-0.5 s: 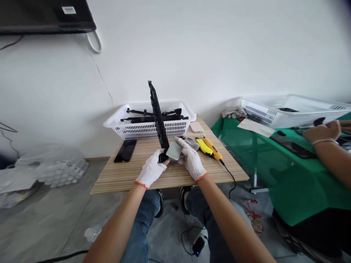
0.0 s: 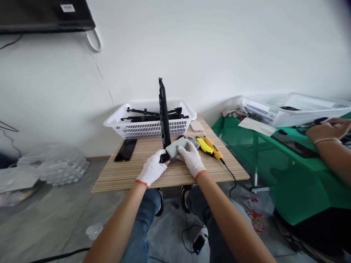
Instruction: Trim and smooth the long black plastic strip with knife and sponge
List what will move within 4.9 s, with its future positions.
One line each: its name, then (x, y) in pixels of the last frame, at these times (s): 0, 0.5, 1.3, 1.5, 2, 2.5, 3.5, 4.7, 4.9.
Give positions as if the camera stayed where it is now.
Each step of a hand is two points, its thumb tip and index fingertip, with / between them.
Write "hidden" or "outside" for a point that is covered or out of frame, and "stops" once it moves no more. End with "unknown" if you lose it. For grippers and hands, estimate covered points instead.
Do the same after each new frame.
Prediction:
pale sanding sponge: (176, 148) (175, 148) (176, 146) (169, 151) (173, 145) (176, 145) hidden (180, 143) (187, 140)
right hand: (176, 148)/(180, 141) (174, 150)/(178, 146) (174, 148)/(178, 150) (172, 150)/(177, 151) (171, 156)/(172, 161) (176, 149)/(179, 157) unknown

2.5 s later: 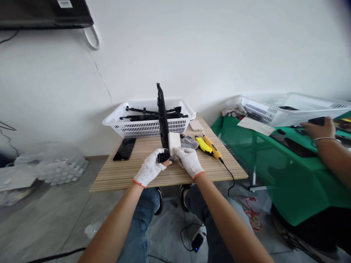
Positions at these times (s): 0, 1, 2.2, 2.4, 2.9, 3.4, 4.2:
pale sanding sponge: (175, 144) hidden (180, 142) (186, 140) (173, 155) (175, 154) (176, 151)

